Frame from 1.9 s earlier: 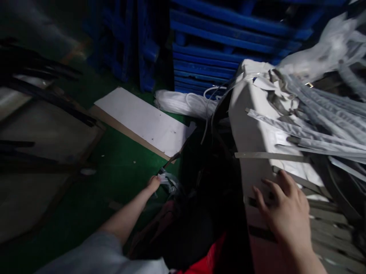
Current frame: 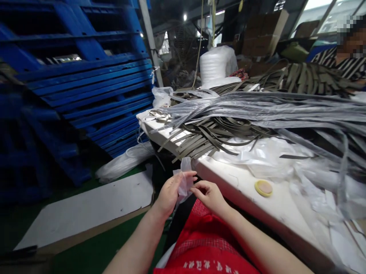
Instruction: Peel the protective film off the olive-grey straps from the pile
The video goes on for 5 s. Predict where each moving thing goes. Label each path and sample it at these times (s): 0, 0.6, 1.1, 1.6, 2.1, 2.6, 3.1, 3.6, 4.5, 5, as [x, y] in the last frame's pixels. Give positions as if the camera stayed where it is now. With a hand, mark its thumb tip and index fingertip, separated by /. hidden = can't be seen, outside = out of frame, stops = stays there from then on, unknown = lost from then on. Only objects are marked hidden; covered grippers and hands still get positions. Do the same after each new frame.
clear plastic film sleeves: [185, 178] [201, 174] [199, 184] [195, 188] [188, 189] [188, 188] [181, 185] [176, 186] [182, 191] [192, 193]
pair of olive-grey straps: hidden hidden hidden hidden hidden hidden [211, 140] [191, 140] [193, 162] [208, 152]
left hand: [183, 171]/[193, 173] [200, 177]/[206, 181] [198, 188]/[206, 194] [200, 194]/[208, 203] [197, 194]/[199, 202] [193, 195]/[199, 201] [186, 189]/[190, 197] [181, 189]/[186, 197] [182, 193]/[191, 196] [194, 204]/[194, 218]
right hand: [192, 188]/[191, 192] [257, 193]/[260, 183] [202, 179]/[202, 180] [192, 186]/[200, 185] [194, 190]/[197, 195] [187, 193]/[196, 195] [216, 148]/[219, 147] [198, 151]/[201, 154] [216, 172]/[212, 176] [229, 119]/[233, 120]

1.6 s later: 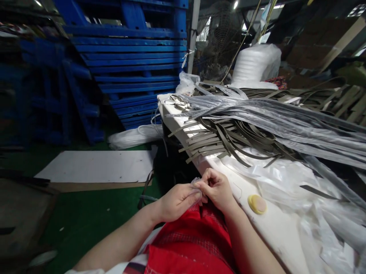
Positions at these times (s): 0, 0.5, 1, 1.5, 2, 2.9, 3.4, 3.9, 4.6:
clear plastic film sleeves: [197, 186] [190, 184] [189, 182] [182, 177] [177, 176] [183, 183] [192, 189] [186, 185] [187, 191]
pair of olive-grey straps: hidden hidden hidden [225, 143] [207, 135] [202, 159] [223, 154] [201, 153] [205, 156]
left hand: [201, 194]/[207, 205] [197, 193]/[196, 200] [193, 191]/[196, 199] [187, 182]/[188, 191] [181, 181]/[184, 191] [183, 185]/[191, 192] [191, 200]/[187, 215] [210, 181]/[208, 190] [194, 203]/[190, 212]
right hand: [196, 183]/[203, 184] [196, 187]/[198, 193] [187, 187]/[196, 193] [229, 152]/[231, 152] [210, 149]/[212, 153] [223, 177]/[217, 180] [259, 126]/[262, 128] [194, 172]/[189, 178] [189, 180]/[186, 179]

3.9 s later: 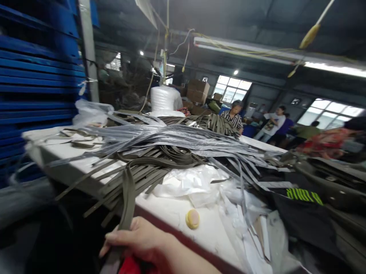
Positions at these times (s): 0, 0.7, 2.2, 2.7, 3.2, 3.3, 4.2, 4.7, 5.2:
clear plastic film sleeves: [111, 264] outside outside outside outside [114, 271] outside [124, 273] [113, 268]
pair of olive-grey straps: [128, 199] [133, 202] [152, 192] [140, 190] [129, 188] [124, 203] [158, 225] [156, 229] [146, 228]
left hand: [149, 228]/[149, 243] outside outside unknown
right hand: [115, 239]/[111, 251] [107, 260]/[104, 258] [149, 214]/[146, 219] unknown

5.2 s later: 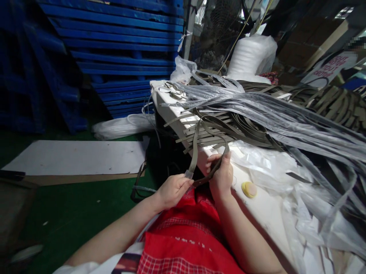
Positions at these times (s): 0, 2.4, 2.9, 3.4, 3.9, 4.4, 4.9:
clear plastic film sleeves: [189, 177] hidden hidden hidden [184, 188] [185, 185] [186, 183]
pair of olive-grey straps: [214, 167] hidden hidden [219, 166] [206, 172] [230, 158] [221, 163]

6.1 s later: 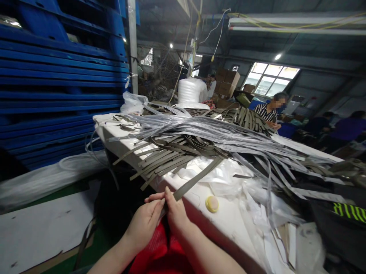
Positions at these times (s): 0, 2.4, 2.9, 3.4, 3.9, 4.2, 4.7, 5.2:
clear plastic film sleeves: hidden [201, 197] [194, 187] [203, 182] [203, 177] [204, 176] [194, 169] [192, 160]
pair of olive-grey straps: [192, 183] [259, 129] [308, 91] [327, 68] [287, 71] [271, 75] [231, 76] [200, 79]
left hand: [165, 201]/[166, 217] [250, 125]/[238, 147] [278, 101]/[259, 130] [325, 57]/[278, 110] [311, 35]/[278, 93] [290, 37]/[272, 87] [257, 9]/[247, 71] [200, 29]/[216, 59]
right hand: [170, 185]/[153, 196] [303, 57]/[254, 103] [334, 36]/[276, 74] outside/[311, 36] outside/[291, 21] outside/[256, 46] [246, 101]/[222, 99] [211, 111]/[206, 129]

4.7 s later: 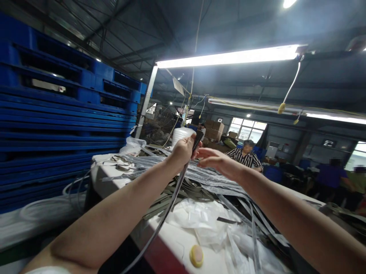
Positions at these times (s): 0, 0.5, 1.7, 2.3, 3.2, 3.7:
clear plastic film sleeves: [174, 196] [175, 192] [176, 189] [177, 187] [179, 181] hidden
pair of olive-grey straps: [193, 148] [181, 147] [192, 151] [190, 160] [198, 159] hidden
left hand: [198, 131]/[200, 146] [181, 129]/[188, 139] [201, 159]/[196, 161] [203, 148]/[199, 158] [185, 196]/[189, 191] unknown
right hand: [197, 161]/[191, 157] [185, 163]/[184, 172] [195, 153]/[195, 157] [198, 136]/[197, 141] [191, 154]/[188, 163] unknown

